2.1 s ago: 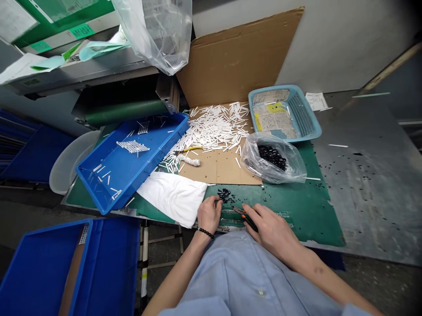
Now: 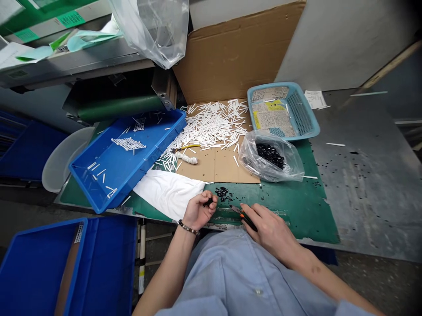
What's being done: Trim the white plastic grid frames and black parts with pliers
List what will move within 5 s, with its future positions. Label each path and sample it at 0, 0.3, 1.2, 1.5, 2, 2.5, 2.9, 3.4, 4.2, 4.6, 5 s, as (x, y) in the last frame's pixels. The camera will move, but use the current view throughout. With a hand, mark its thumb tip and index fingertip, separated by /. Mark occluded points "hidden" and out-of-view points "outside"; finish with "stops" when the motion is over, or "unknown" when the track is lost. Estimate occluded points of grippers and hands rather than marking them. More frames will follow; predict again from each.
handful of small black parts: (208, 202) hidden hidden hidden (216, 209) (214, 209) (213, 209) (208, 203) (210, 207) stops

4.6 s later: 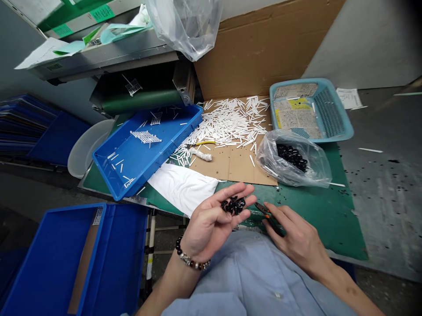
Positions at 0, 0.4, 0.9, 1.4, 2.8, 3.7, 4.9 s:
black and orange pliers: (270, 218) (270, 218) (277, 218) (315, 229) (279, 217) (257, 220) (259, 218)
handful of small black parts: (233, 205) (234, 206) (240, 192) (292, 143) hidden hidden hidden
left hand: (233, 220)/(245, 187) (235, 223)/(247, 189) (249, 180)/(254, 178) (299, 153)/(300, 132) (230, 191)/(233, 189) (243, 206)/(243, 203) (228, 190)/(230, 189)
right hand: (268, 221)/(264, 204) (267, 221)/(264, 204) (275, 222)/(274, 204) (309, 233)/(315, 214) (281, 222)/(277, 205) (263, 225)/(255, 205) (261, 223)/(255, 206)

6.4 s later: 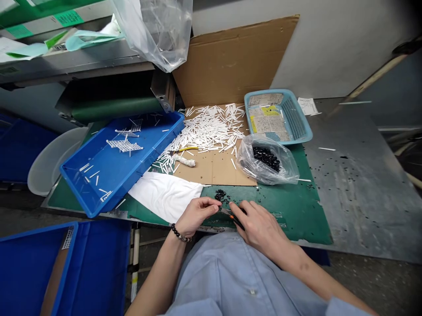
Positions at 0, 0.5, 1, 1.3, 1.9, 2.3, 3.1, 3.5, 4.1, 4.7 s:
left hand: (222, 207)/(222, 206) (220, 210)/(221, 207) (215, 200)/(215, 199) (215, 200)/(218, 198) (214, 197)/(216, 198) (219, 206)/(219, 209) (220, 214)/(217, 217) (220, 213)/(216, 218) (215, 209)/(213, 211) (215, 192)/(218, 189)

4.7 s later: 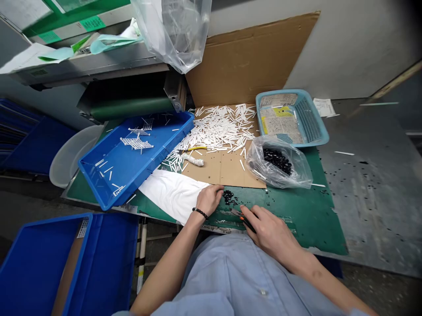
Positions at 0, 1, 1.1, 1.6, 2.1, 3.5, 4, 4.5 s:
left hand: (222, 192)/(225, 189) (230, 203)/(226, 207) (230, 204)/(227, 207) (233, 208)/(228, 211) (222, 196)/(222, 194) (223, 203)/(224, 201) (226, 206)/(227, 202) (229, 209)/(229, 205)

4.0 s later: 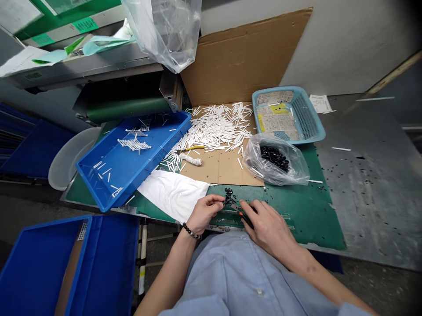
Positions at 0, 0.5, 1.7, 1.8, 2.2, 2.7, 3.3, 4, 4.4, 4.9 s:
left hand: (225, 205)/(225, 201) (228, 208)/(228, 204) (217, 210)/(220, 207) (217, 208)/(217, 208) (222, 205)/(224, 206) (221, 204)/(221, 202) (226, 207)/(227, 204) (225, 207)/(226, 203) (225, 190)/(226, 190) (223, 196)/(225, 193)

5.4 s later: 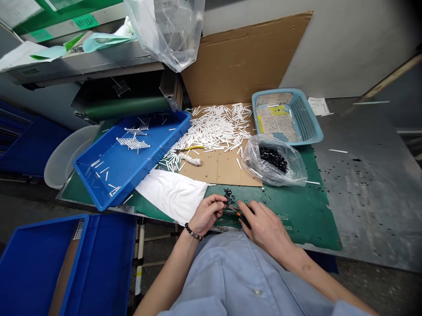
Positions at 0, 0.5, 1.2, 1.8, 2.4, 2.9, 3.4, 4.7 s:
left hand: (226, 204)/(226, 201) (228, 207)/(228, 204) (227, 207)/(228, 204) (227, 205)/(223, 212) (228, 208)/(223, 213) (218, 213)/(219, 209) (226, 188)/(227, 192) (230, 203)/(228, 202)

